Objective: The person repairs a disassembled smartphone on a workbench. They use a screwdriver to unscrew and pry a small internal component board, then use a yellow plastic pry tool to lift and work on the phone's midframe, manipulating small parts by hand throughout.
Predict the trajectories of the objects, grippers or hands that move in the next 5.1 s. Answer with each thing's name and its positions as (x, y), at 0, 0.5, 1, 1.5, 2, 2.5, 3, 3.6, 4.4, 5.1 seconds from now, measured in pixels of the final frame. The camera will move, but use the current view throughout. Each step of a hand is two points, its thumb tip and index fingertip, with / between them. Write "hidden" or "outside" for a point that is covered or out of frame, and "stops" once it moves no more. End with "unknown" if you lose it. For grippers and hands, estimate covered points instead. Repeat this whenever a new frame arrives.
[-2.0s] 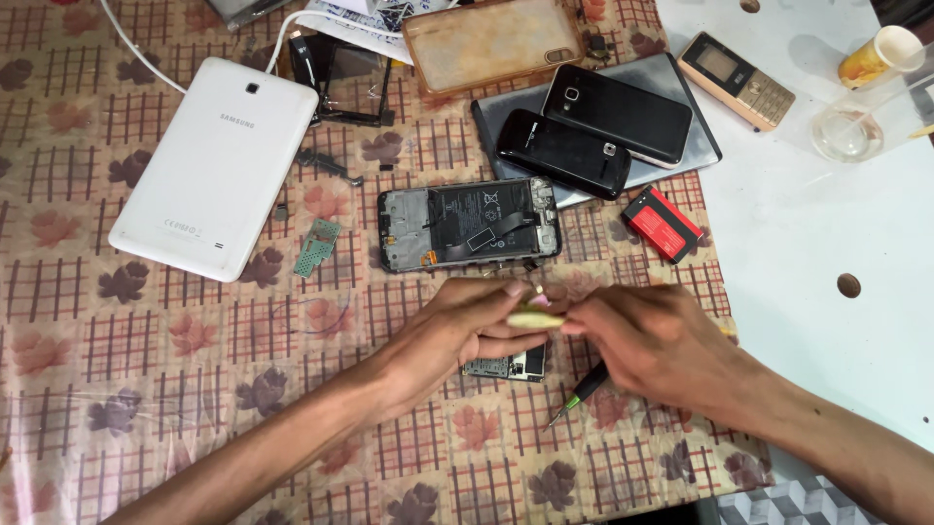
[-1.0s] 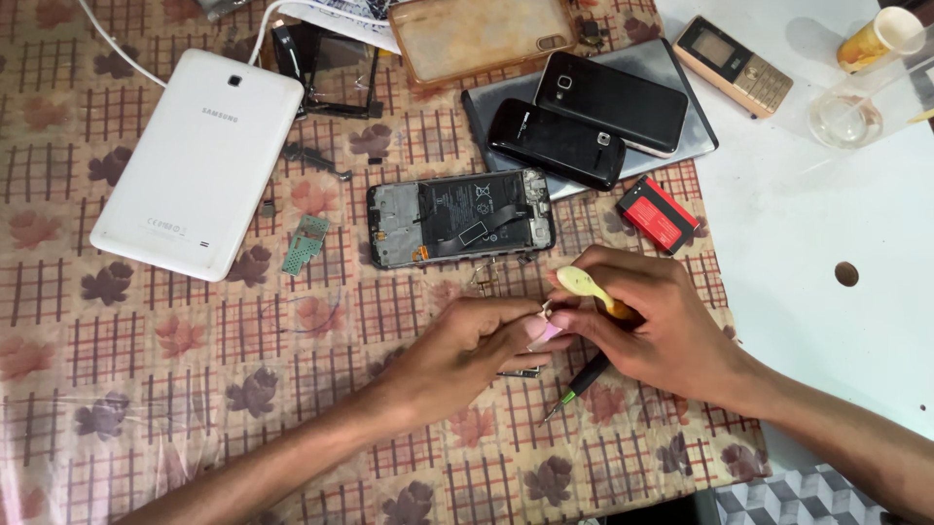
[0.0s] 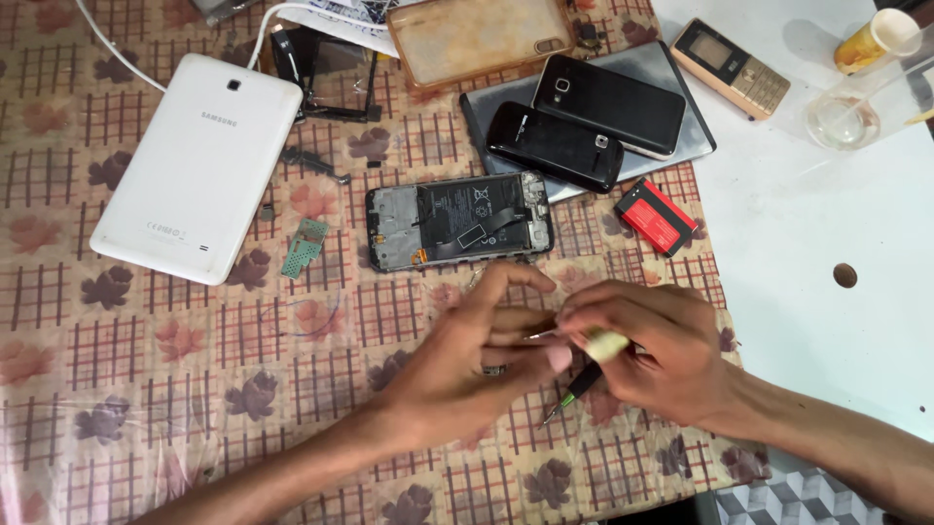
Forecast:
yellow toothbrush: (610, 344) (656, 403) (642, 403) (639, 375) (624, 357) (572, 282) (563, 214) (549, 234) (540, 254) (575, 258)
small metal shield plate: (547, 335) (543, 315) (563, 351) (554, 322) (559, 326) (523, 257) (517, 228) (518, 256) (514, 276) (461, 265)
left hand: (563, 350)/(559, 291) (534, 329)/(541, 319) (550, 362)/(561, 353) (547, 344)/(551, 331) (538, 328)/(551, 327) (508, 278)/(516, 263) (503, 244)/(514, 214) (503, 273)/(518, 259) (497, 288)/(509, 268) (444, 264)/(471, 240)
right hand: (590, 333)/(580, 322) (574, 355)/(577, 322) (588, 357)/(580, 341) (579, 342)/(580, 318) (579, 334)/(568, 314) (563, 279)/(542, 263) (541, 233)/(546, 240) (539, 259)/(547, 267) (531, 285)/(543, 284) (576, 284)/(572, 282)

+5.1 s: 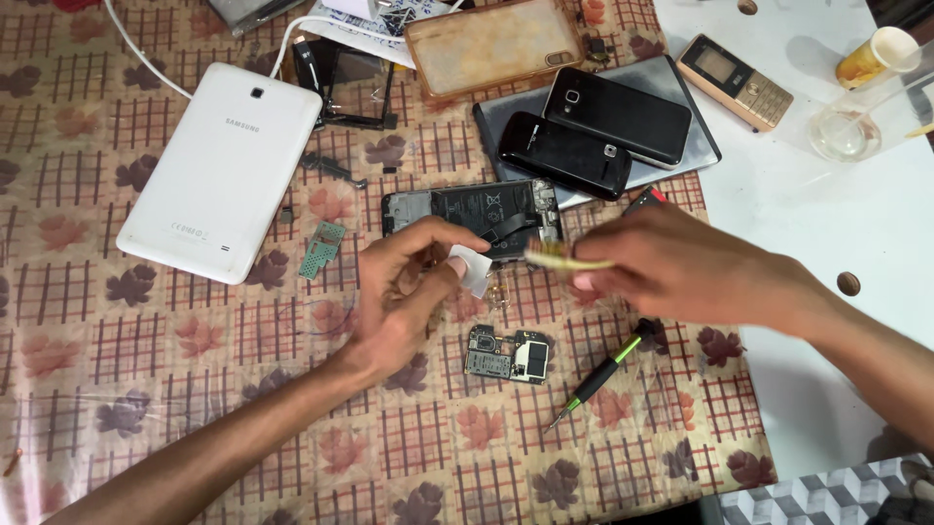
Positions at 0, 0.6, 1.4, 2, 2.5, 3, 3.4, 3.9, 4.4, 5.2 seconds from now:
yellow toothbrush: (581, 264) (629, 216) (599, 244) stops
small metal shield plate: (470, 270) (514, 288) (532, 335) (552, 360) (545, 351) (544, 349) (543, 347) (541, 351) (535, 340) (526, 344)
phone circuit board: (506, 354) (506, 354) (506, 354) (507, 351) (507, 348) (506, 348) (506, 350) (507, 355) (526, 328) (499, 340)
left hand: (452, 269)/(480, 246) (498, 296)/(496, 283) (502, 338)/(539, 306) (511, 383)/(556, 297) (516, 376)/(557, 289) (514, 381)/(549, 305) (520, 387)/(528, 330) (520, 390)/(518, 349) (517, 366)/(517, 372) (540, 406)/(557, 393)
right hand: (582, 290)/(577, 288) (560, 309)/(543, 270) (558, 352)/(542, 331) (561, 362)/(546, 343) (556, 345)/(548, 332) (561, 378)/(541, 344) (557, 372)/(541, 354) (556, 377)/(540, 357) (566, 377)/(563, 371) (572, 387)/(546, 355)

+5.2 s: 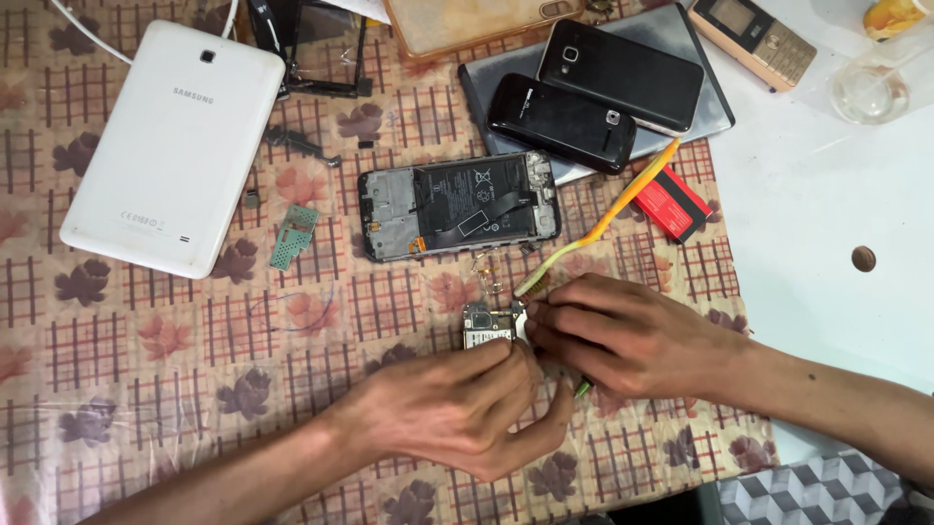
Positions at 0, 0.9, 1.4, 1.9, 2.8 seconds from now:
phone circuit board: (493, 327) (516, 314) (519, 307) (529, 339) (500, 308)
left hand: (537, 390)/(554, 377) (492, 321)/(499, 322) (486, 301)/(500, 308) (526, 346)/(499, 343) (506, 337)/(528, 269)
right hand: (569, 367)/(542, 335) (539, 320)/(532, 304) (529, 310)/(531, 302) (525, 347)/(563, 323) (549, 305)/(530, 282)

